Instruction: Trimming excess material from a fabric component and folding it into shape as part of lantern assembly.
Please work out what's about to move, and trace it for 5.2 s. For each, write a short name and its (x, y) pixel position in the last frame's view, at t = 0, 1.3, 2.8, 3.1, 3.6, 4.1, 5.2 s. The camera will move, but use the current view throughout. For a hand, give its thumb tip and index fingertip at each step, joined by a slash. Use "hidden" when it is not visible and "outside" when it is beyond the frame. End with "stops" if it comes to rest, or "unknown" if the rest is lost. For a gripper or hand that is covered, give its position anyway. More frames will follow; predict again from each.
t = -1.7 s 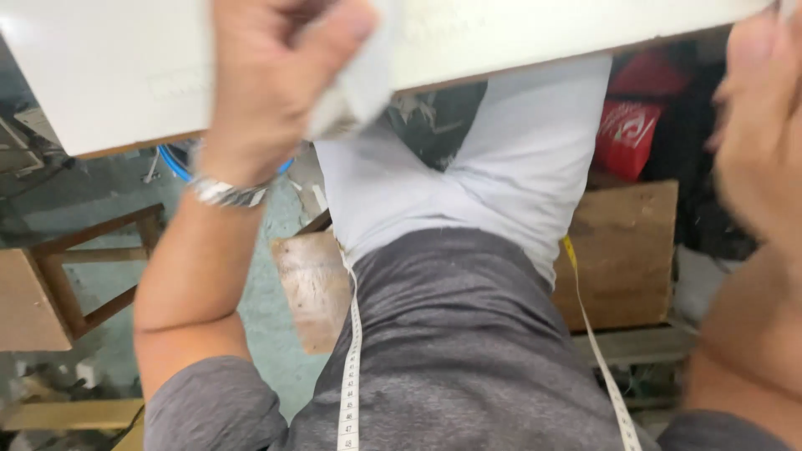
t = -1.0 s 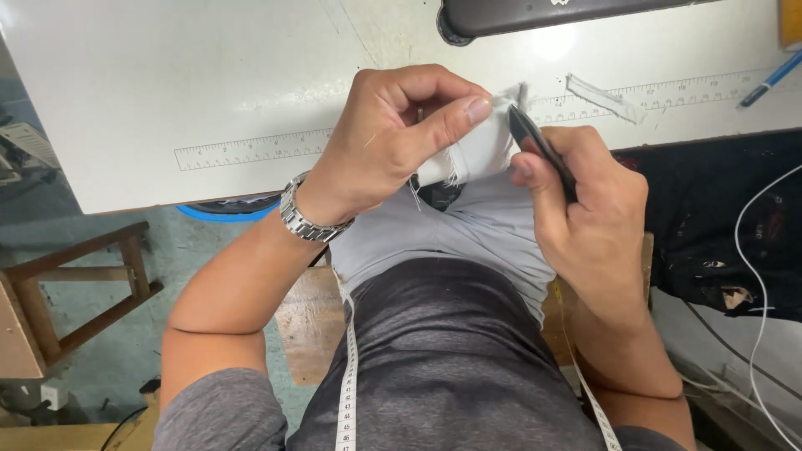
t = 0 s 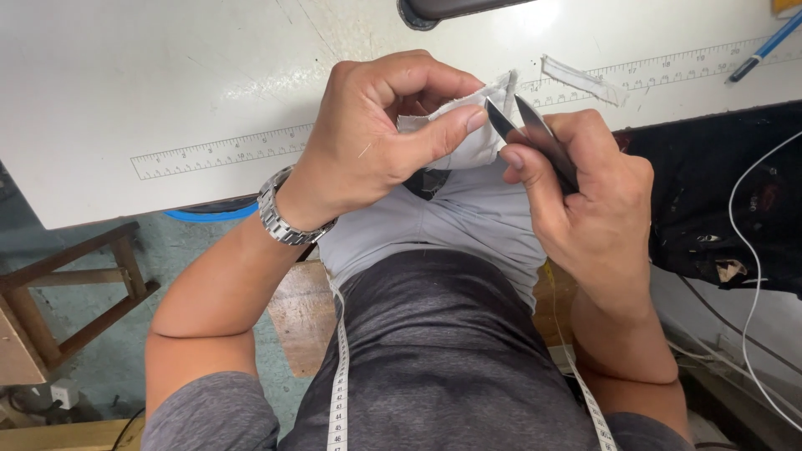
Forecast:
white fabric piece: (470, 129) (477, 131) (479, 134) (481, 135) (481, 136) (481, 141) (486, 151)
black metal thread snips: (535, 140) (537, 145) (535, 147) (538, 145) (536, 149) (539, 163) (560, 156)
left hand: (480, 113)/(478, 97) (484, 117)/(480, 106) (482, 118)/(480, 112) (484, 119)/(482, 112) (484, 119)/(479, 112) (486, 126)/(482, 123) (490, 140)/(489, 140)
right hand: (512, 145)/(530, 146) (515, 151)/(541, 156) (513, 152)/(541, 161) (514, 153)/(539, 161) (510, 155)/(535, 162) (517, 160)/(538, 167) (532, 149)/(550, 157)

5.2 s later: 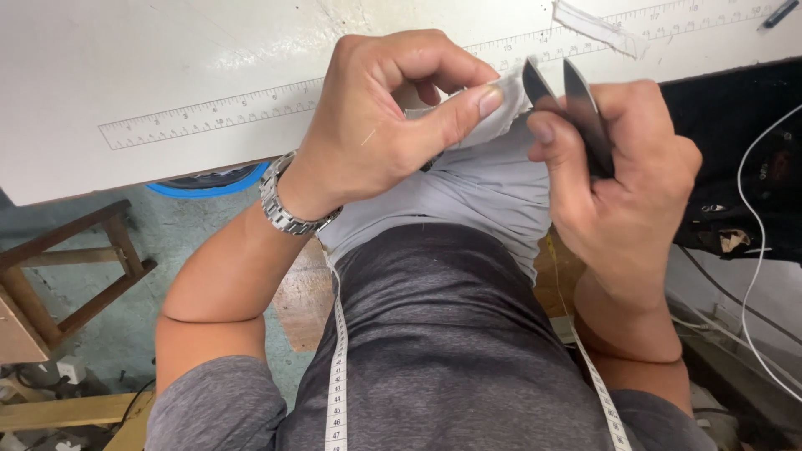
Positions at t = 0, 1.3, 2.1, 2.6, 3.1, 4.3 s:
white fabric piece: (491, 110) (495, 106) (488, 115) (496, 115) (511, 120) (473, 171)
black metal thread snips: (573, 115) (550, 128) (542, 130) (560, 137) (638, 117) (572, 234)
left hand: (495, 97)/(494, 98) (495, 90)/(497, 96) (495, 94)/(488, 108) (500, 91)/(498, 104) (517, 124)/(508, 114) (499, 213)/(499, 233)
right hand: (542, 108)/(561, 117) (529, 129)/(553, 136) (525, 124)/(539, 117) (538, 133)/(556, 145) (557, 102)/(583, 116) (538, 225)/(545, 190)

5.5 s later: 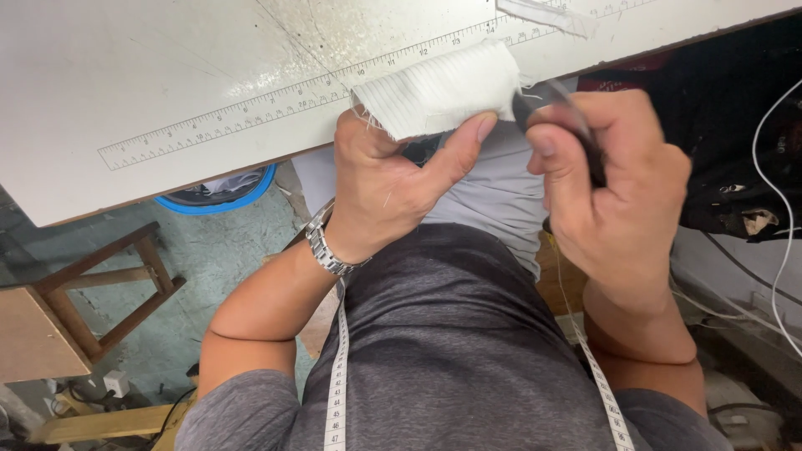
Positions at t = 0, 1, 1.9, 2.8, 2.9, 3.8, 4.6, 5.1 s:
white fabric piece: (441, 90) (447, 97) (445, 92) (451, 108) (445, 109) (469, 129) (403, 62) (439, 72)
black metal thread snips: (564, 123) (572, 122) (576, 132) (544, 132) (612, 58) (593, 118) outside hidden
left hand: (488, 130)/(478, 115) (496, 132)/(486, 115) (490, 127)/(482, 110) (487, 146)/(465, 165) (480, 144)/(453, 171) (454, 147)/(451, 144) outside/(412, 27) (449, 5)/(462, 27)
right hand: (540, 129)/(548, 125) (549, 125)/(555, 125) (557, 130)/(561, 128) (557, 131)/(554, 142) (637, 65)/(609, 79) (520, 118)/(531, 111) outside outside

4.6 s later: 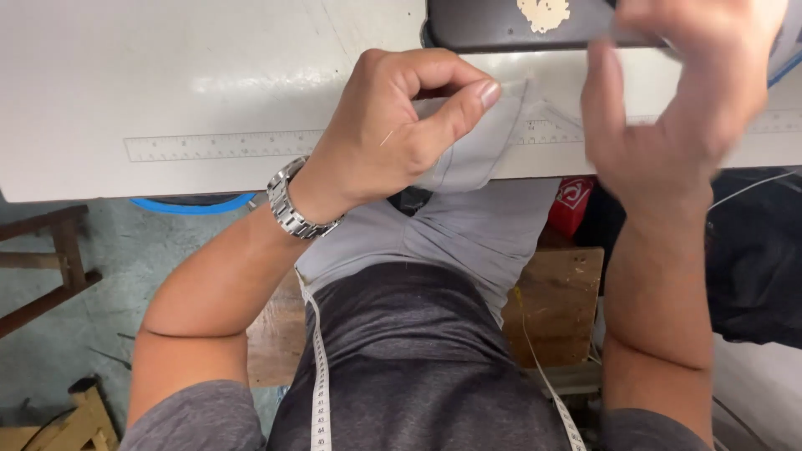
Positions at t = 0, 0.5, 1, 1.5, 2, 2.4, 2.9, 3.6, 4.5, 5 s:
white fabric piece: (476, 144) (497, 156) (517, 169) (529, 172) (512, 187) (489, 179) (467, 207) (458, 105) (447, 105) (445, 106)
left hand: (497, 86)/(487, 118) (533, 116)/(529, 129) (538, 142)/(548, 143) (537, 162)/(543, 163) (508, 182)/(510, 190) (503, 204)/(505, 183) (485, 236)/(484, 249) (491, 137)/(419, 185) (486, 146)/(413, 192) (480, 141)/(430, 198)
right hand: (596, 64)/(628, 55) (544, 106)/(547, 109) (562, 129)/(594, 139) (598, 177)/(653, 170) (668, 117)/(682, 155) (543, 173)/(554, 184) (529, 214)/(535, 206) (511, 130)/(552, 130) (508, 132)/(528, 123) (547, 139)/(602, 126)

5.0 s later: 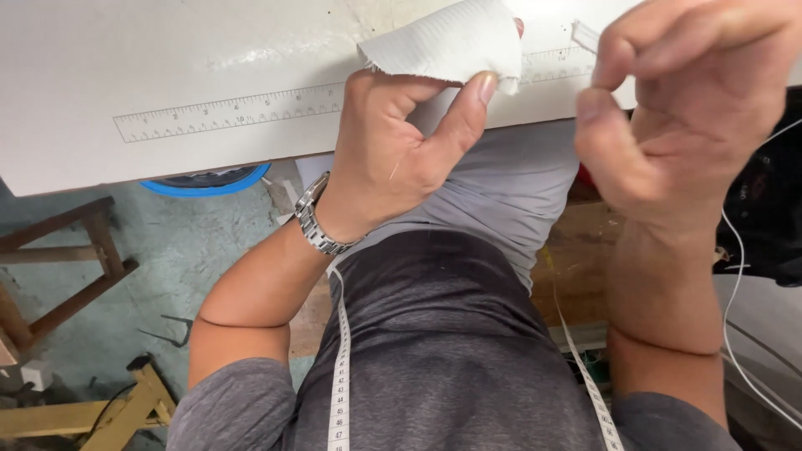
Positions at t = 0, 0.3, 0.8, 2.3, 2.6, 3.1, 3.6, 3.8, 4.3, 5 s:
white fabric piece: (449, 45) (448, 53) (443, 56) (442, 91) (438, 73) (442, 74) (447, 78) (445, 77) (448, 81) (453, 87)
left hand: (493, 82)/(439, 157) (496, 100)/(497, 109) (491, 105)/(468, 138) (481, 135)/(488, 123) (496, 128)/(488, 112) (494, 122)/(490, 113) (497, 127)/(489, 107) (497, 123)/(488, 118) (497, 127)/(482, 120) (485, 131)/(484, 125)
right hand: (571, 77)/(641, 49) (528, 73)/(544, 77) (542, 105)/(580, 86) (593, 69)/(592, 100) (556, 137)/(571, 144) (517, 107)/(529, 111) (571, 98)/(635, 84) (545, 115)/(598, 94) (516, 113)/(564, 111) (610, 46)/(633, 74)

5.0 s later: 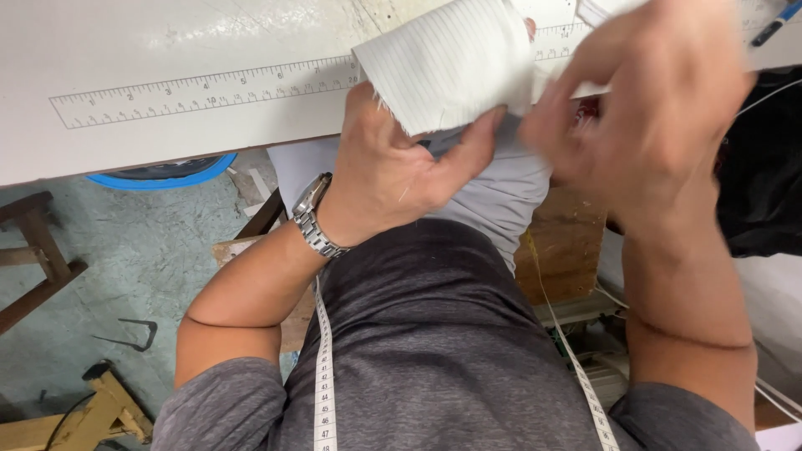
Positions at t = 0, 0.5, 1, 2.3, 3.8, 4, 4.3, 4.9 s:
white fabric piece: (449, 65) (448, 55) (451, 63) (433, 91) (475, 12) outside (535, 38) (545, 50)
black metal thread snips: hidden hidden hidden hidden hidden hidden (686, 41) (629, 95)
left hand: (481, 113)/(482, 107) (497, 108)/(485, 119) (503, 120)/(483, 123) (496, 18)/(477, 5) (496, 6)/outside outside (588, 43)/outside (580, 50)/(575, 34)
right hand: (609, 23)/(632, 53) (535, 79)/(551, 96) (604, 153)/(624, 167) (456, 146)/(441, 109) unknown

